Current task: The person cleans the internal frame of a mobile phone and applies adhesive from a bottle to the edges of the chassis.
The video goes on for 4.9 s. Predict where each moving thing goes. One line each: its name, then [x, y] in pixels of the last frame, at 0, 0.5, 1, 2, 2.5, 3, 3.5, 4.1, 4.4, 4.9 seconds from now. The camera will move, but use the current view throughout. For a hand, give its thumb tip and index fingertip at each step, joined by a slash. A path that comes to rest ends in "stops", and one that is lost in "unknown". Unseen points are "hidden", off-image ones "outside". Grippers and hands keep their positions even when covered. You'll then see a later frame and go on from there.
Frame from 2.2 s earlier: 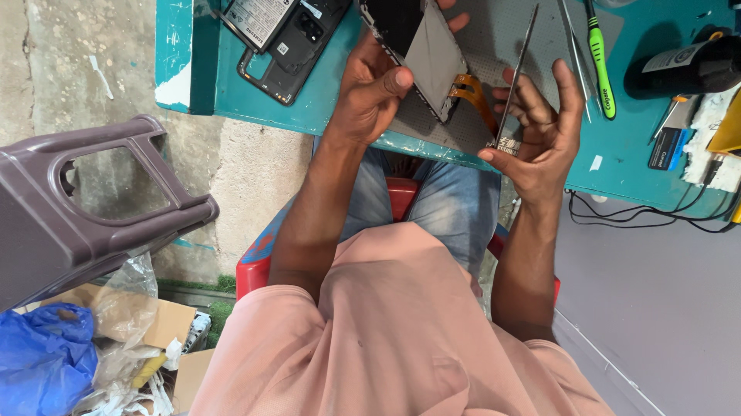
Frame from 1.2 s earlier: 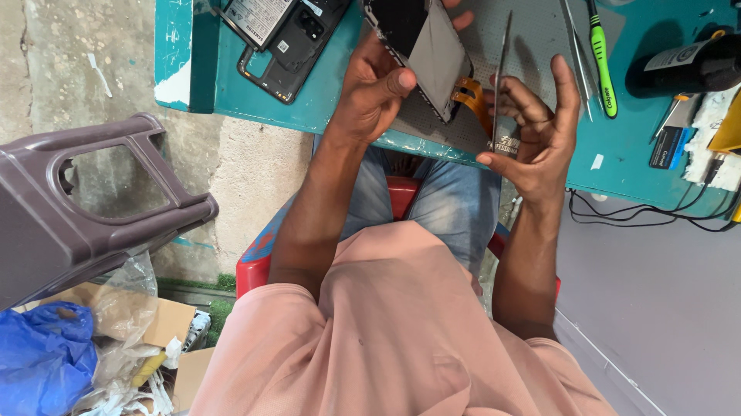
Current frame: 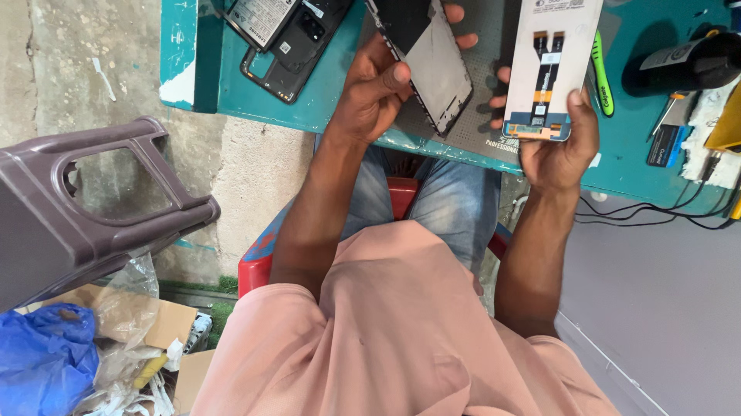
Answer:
black and silver phone frame: [421, 49] [452, 102] [456, 137] [462, 101] [471, 75] [458, 67] [468, 76] [463, 78] [466, 77] [470, 83]
phone display panel with flex cable: [551, 55] outside outside [287, 3] stops
metal tweezers: [592, 87] [592, 87] [592, 87] [592, 87] [592, 87] [592, 87] [592, 87] [596, 40] [586, 54] [588, 60]
left hand: [405, 75]/[434, 13] [420, 126]/[458, 91] [422, 168]/[481, 80] [453, 144]/[458, 36] [461, 138]/outside [465, 138]/[404, 8] [464, 160]/[482, 23] [453, 166]/[479, 27] [452, 166]/[483, 24] [451, 167]/[490, 26]
right hand: [572, 86]/[542, 42] [482, 45]/[475, 19] outside [474, 158]/[540, 77] [459, 151]/[546, 94] [448, 141]/[554, 84] [451, 147]/[490, 102] [591, 75]/[606, 54] [587, 79]/[595, 73] [587, 81]/[598, 78]

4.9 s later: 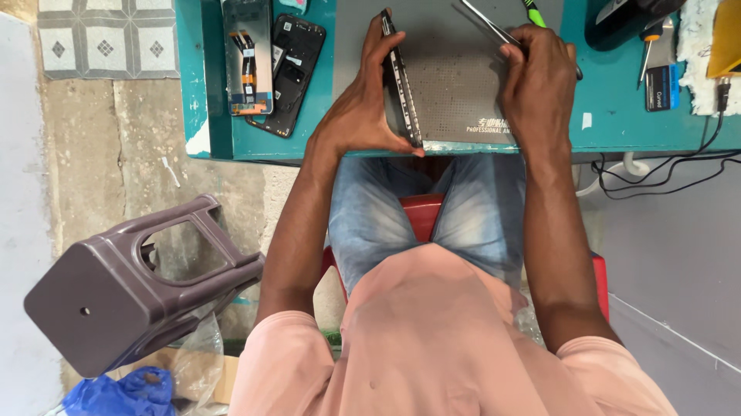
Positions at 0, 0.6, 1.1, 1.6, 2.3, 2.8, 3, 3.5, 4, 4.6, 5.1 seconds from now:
black and silver phone frame: [402, 81] [397, 88] [398, 83] [392, 85] [391, 89] [392, 89] [392, 90] [392, 90] [391, 89] [393, 86] [352, 94]
metal tweezers: [498, 30] [490, 44] [546, 104] [485, 178] [475, 191] [462, 190] [461, 189] [459, 185] [453, 196] [447, 178] [492, 148]
left hand: [417, 161]/[395, 30] [418, 167]/[392, 40] [418, 161]/[393, 40] [419, 162]/[380, 50] [417, 156]/[374, 48] [417, 156]/[378, 47] [416, 156]/[378, 49] [419, 155]/[376, 49] [418, 152]/[374, 50] [420, 151]/[378, 47] [368, 131]/[303, 68]
right hand: [509, 49]/[516, 43] [492, 56]/[501, 48] [513, 98]/[549, 84] [453, 155]/[467, 140] [456, 169]/[463, 157] [444, 170]/[451, 155] [442, 171]/[449, 156] [440, 166]/[447, 150] [437, 186]/[436, 164] [433, 158]/[442, 143] [466, 138]/[462, 121]

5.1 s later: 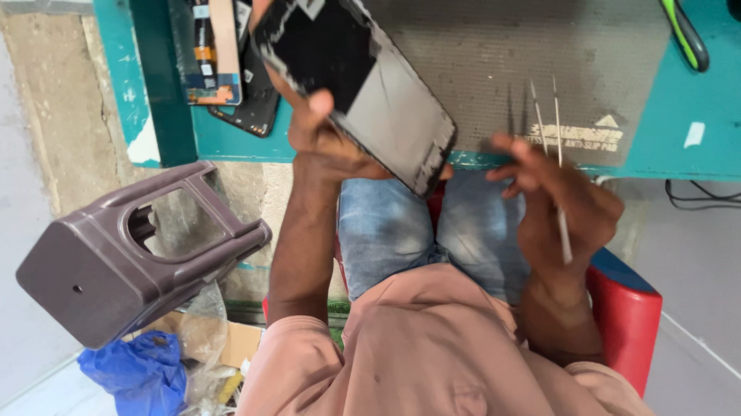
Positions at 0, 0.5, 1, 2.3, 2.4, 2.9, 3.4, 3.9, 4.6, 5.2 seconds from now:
black and silver phone frame: [354, 83] [359, 116] [373, 115] [356, 120] [365, 114] [417, 92] [427, 85] [433, 84] stops
metal tweezers: [557, 168] [518, 174] [541, 161] [626, 122] [627, 122] [636, 119] [624, 119] [616, 120] [628, 117] [532, 194]
left hand: [375, 149]/[280, 36] [319, 152]/[344, 88] [347, 150]/[380, 87] [399, 187]/[308, 108] [356, 147]/[310, 34] [450, 180]/[371, 52] [458, 177]/[388, 40] [456, 174]/[401, 37] [464, 170]/[413, 37] [460, 173]/[425, 19]
right hand: [521, 169]/[521, 144] [456, 207]/[426, 182] [479, 181]/[448, 158] [643, 163]/[670, 67] [648, 156]/[671, 61] [637, 97]/[646, 53] [597, 88]/[633, 61] [592, 89]/[625, 65] [598, 91]/[639, 64] [498, 169]/[518, 143]

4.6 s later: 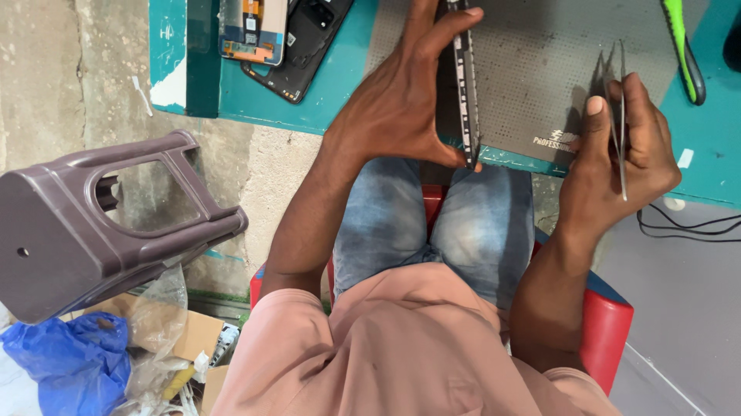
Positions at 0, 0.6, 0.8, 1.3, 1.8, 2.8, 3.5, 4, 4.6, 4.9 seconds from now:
metal tweezers: [618, 122] [537, 183] [526, 178] [524, 175] [522, 173] [521, 164] [521, 162] [523, 151] [526, 150] [532, 165]
left hand: [470, 162]/[454, 21] [466, 164]/[464, 9] [465, 163]/[467, 6] [466, 163]/[467, 8] [468, 164]/[467, 9] [472, 165]/[472, 3] [470, 166]/[473, 4] stops
right hand: [597, 97]/[630, 79] [504, 161]/[525, 137] [492, 164]/[516, 136] [494, 160]/[513, 136] [494, 158]/[513, 133] [493, 146]/[514, 121] [495, 143]/[514, 119] [497, 132]/[516, 107] [501, 124]/[517, 104] [503, 140]/[519, 119]

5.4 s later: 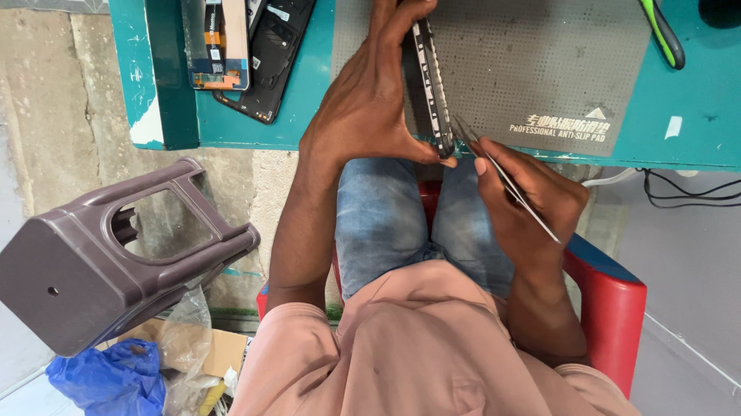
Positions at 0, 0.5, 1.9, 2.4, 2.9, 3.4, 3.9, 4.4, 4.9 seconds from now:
black and silver phone frame: [428, 69] [430, 72] [428, 72] [430, 71] [422, 60] [411, 61] [405, 69] [394, 92] [394, 97]
metal tweezers: [509, 183] [518, 182] [526, 193] [567, 176] [545, 60] stops
green and black toothbrush: [656, 21] [656, 21] [656, 21] [656, 21] [656, 21] [656, 21] outside [515, 126] [538, 231]
left hand: [449, 162]/[418, 4] [450, 162]/[420, 5] [448, 163]/[416, 8] [449, 162]/[414, 8] [455, 169]/outside [457, 173]/[381, 16] [451, 185]/[361, 23] [430, 213]/[346, 43] [429, 214]/[344, 55]
right hand: [478, 159]/[488, 136] [485, 156]/[495, 142] [490, 165]/[499, 152] [527, 142]/[532, 131] [601, 67]/[583, 4] outside [714, 61]/outside [528, 114]/[530, 86] [534, 190]/[524, 168]

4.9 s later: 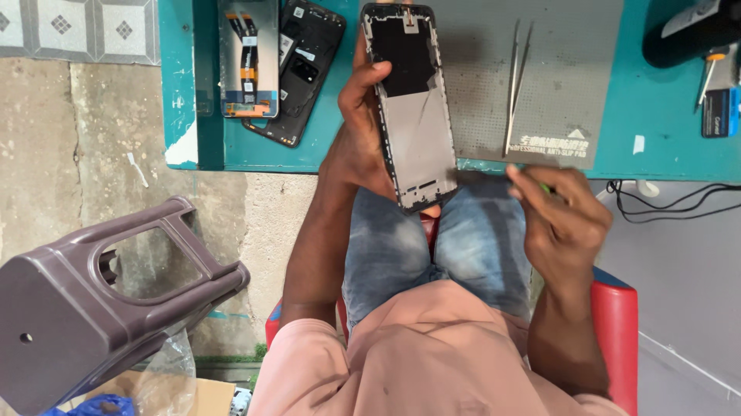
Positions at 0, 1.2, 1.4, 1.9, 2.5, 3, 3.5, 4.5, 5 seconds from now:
black and silver phone frame: [409, 106] [404, 109] [408, 102] [415, 105] [428, 113] [424, 108] [424, 111] [425, 101] [431, 107]
green and black toothbrush: [535, 187] [537, 192] [538, 181] [511, 205] [482, 135] [485, 184] [491, 190] [561, 160] [579, 35]
left hand: [436, 210]/[378, 69] [432, 211]/[371, 71] [439, 199]/[373, 65] [443, 196]/[388, 78] [446, 204]/[417, 91] [446, 204]/[415, 91] [449, 205]/[415, 96] [454, 194]/[406, 62] [457, 194]/[418, 58]
right hand: [519, 185]/[511, 162] [542, 192]/[532, 171] [509, 185]/[506, 146] [496, 204]/[485, 172] [477, 147]/[473, 106] [481, 187]/[478, 155] [485, 197]/[482, 163] [537, 156]/[549, 120] [519, 66]/[523, 29]

